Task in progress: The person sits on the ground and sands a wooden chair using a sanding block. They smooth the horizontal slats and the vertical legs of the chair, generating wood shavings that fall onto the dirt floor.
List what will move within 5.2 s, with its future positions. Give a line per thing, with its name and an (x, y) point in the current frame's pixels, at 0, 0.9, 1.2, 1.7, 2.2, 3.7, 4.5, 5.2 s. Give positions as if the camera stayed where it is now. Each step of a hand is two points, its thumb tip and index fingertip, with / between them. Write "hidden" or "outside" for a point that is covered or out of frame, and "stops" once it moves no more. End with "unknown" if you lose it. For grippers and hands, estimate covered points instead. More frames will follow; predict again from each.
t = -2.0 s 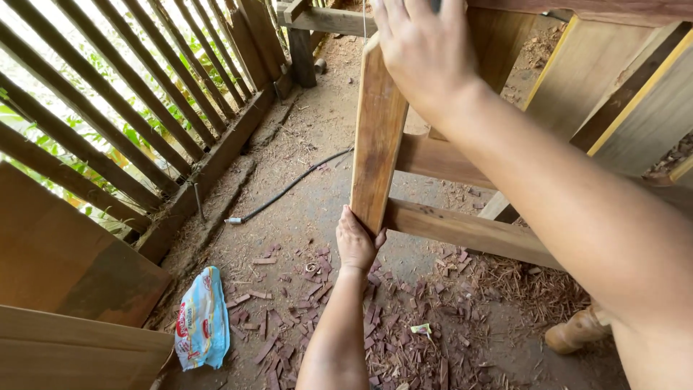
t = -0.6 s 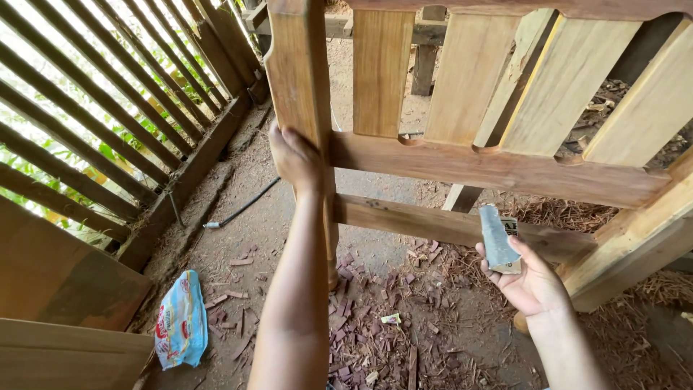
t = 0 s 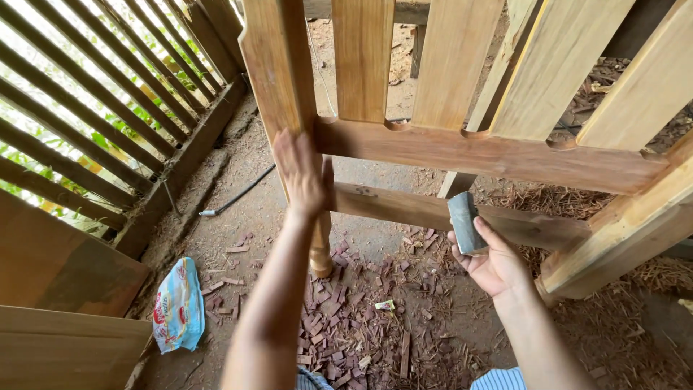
small grey sanding block: (467, 223) (468, 228) (476, 220) (484, 155) (449, 145) (604, 153) (474, 162) (519, 154)
left hand: (323, 152)/(306, 127) (351, 206)/(340, 173) (403, 168)/(367, 130) outside/(479, 369) (438, 377)/(437, 336) (426, 375)/(425, 332) (418, 365)/(430, 330) (422, 375)/(425, 324)
right hand: (478, 220)/(464, 214) (471, 226)/(468, 219) (477, 219)/(479, 217) (488, 166)/(476, 150) (448, 150)/(435, 135) (546, 144)/(613, 151) (426, 173)/(481, 159) (465, 157)/(525, 152)

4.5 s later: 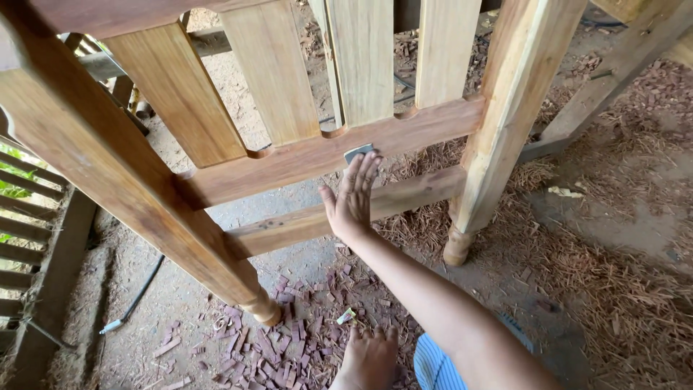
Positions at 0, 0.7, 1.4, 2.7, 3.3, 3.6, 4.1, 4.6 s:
small grey sanding block: (360, 157) (394, 135) (475, 114) (477, 104) (476, 105) (485, 110) (491, 120) (493, 121)
left hand: (394, 361)/(392, 323) (401, 369)/(385, 319) (401, 373)/(385, 321) (386, 377)/(385, 329) (396, 374)/(383, 327) (401, 380)/(389, 325) (403, 375)/(392, 321) (402, 369)/(388, 317)
right hand: (323, 184)/(364, 152) (351, 155)/(397, 132) (459, 125)/(473, 108) (423, 118)/(480, 98) (443, 117)/(480, 93) (465, 123)/(481, 101) (483, 118)/(512, 100) (485, 114)/(530, 106)

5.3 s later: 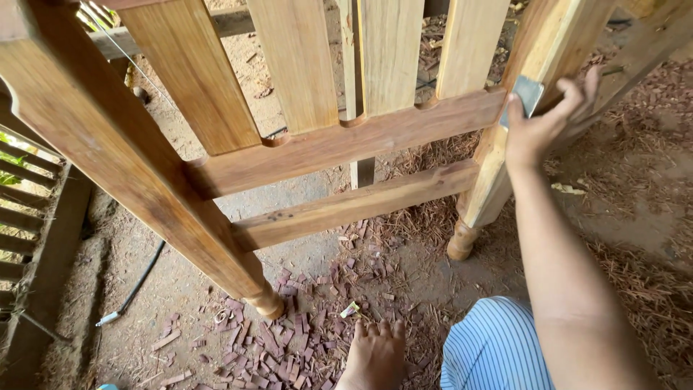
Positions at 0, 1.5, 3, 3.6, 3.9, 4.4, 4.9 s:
small grey sanding block: (523, 101) (434, 118) (469, 115) (443, 142) (446, 143) (456, 147) (407, 243)
left hand: (416, 368)/(398, 318) (419, 378)/(405, 321) (222, 241)/(150, 241) (233, 245)/(188, 248) (235, 241)/(189, 245) (238, 240)/(189, 244) (243, 243)/(191, 240)
right hand: (518, 91)/(562, 76) (390, 140)/(434, 103) (422, 127)/(474, 108) (468, 123)/(461, 119) (472, 124)/(466, 124) (437, 126)/(466, 115) (433, 165)/(442, 160)

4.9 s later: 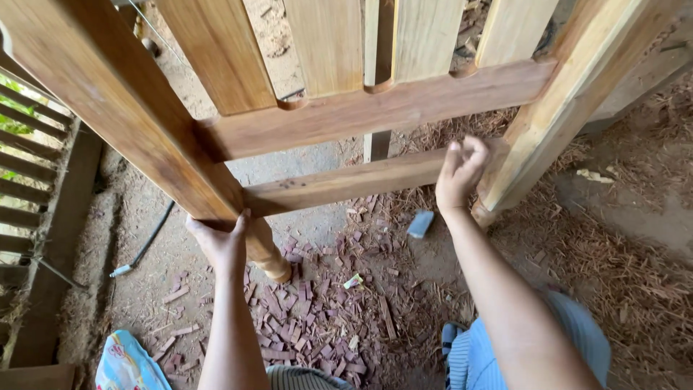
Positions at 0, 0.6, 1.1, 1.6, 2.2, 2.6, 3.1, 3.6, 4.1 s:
small grey sanding block: (420, 224) (425, 218) (426, 209) (387, 223) (408, 160) (259, 187) (455, 151) (291, 200) (331, 127)
left hand: (249, 213)/(196, 205) (250, 213)/(194, 208) (251, 209)/(195, 204) (250, 205)/(199, 198) (231, 205)/(193, 202) (228, 208)/(187, 206) stops
right hand: (455, 142)/(465, 137) (415, 226)/(435, 212) (413, 222)/(425, 223) (391, 226)/(395, 225) (395, 174)/(408, 151) (264, 215)/(249, 179) (448, 178)/(458, 141) (312, 202)/(294, 195) (337, 142)/(328, 122)

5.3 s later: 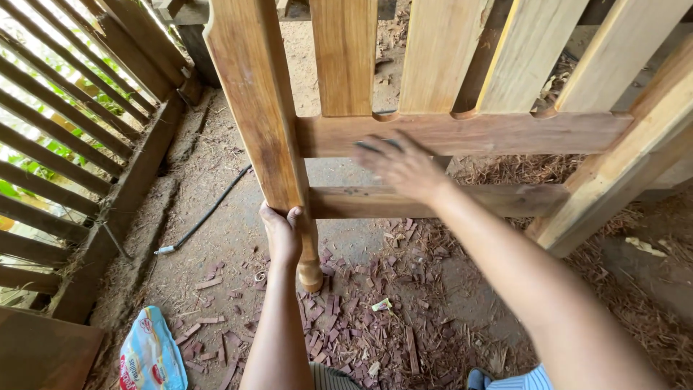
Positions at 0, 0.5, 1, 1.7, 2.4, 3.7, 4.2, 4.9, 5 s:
small grey sanding block: (384, 147) (340, 146) (485, 138) (517, 124) (450, 124) (346, 120) (341, 119) (321, 112) (321, 101)
left hand: (296, 205)/(270, 196) (299, 206)/(264, 191) (313, 209)/(264, 196) (317, 213)/(268, 199) (456, 181)/(455, 136) (363, 147)/(337, 116) (347, 146)/(334, 112) (341, 135)/(316, 114) (328, 118)/(311, 103)
right hand: (376, 159)/(354, 151) (326, 196)/(310, 151) (436, 170)/(462, 137) (456, 154)/(497, 111) (449, 141)/(445, 121) (553, 108)/(576, 84) stops

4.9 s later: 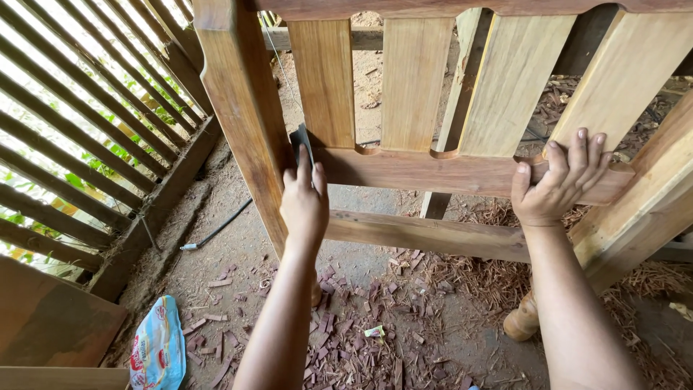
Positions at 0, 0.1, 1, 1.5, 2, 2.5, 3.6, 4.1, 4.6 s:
left hand: (317, 168)/(299, 147) (302, 153)/(294, 138) (301, 139)/(316, 157) (306, 131)/(318, 156) (301, 145)/(305, 157) (300, 145)/(301, 160) (297, 147)/(306, 164) (303, 135)/(314, 158) (311, 131)/(318, 154)

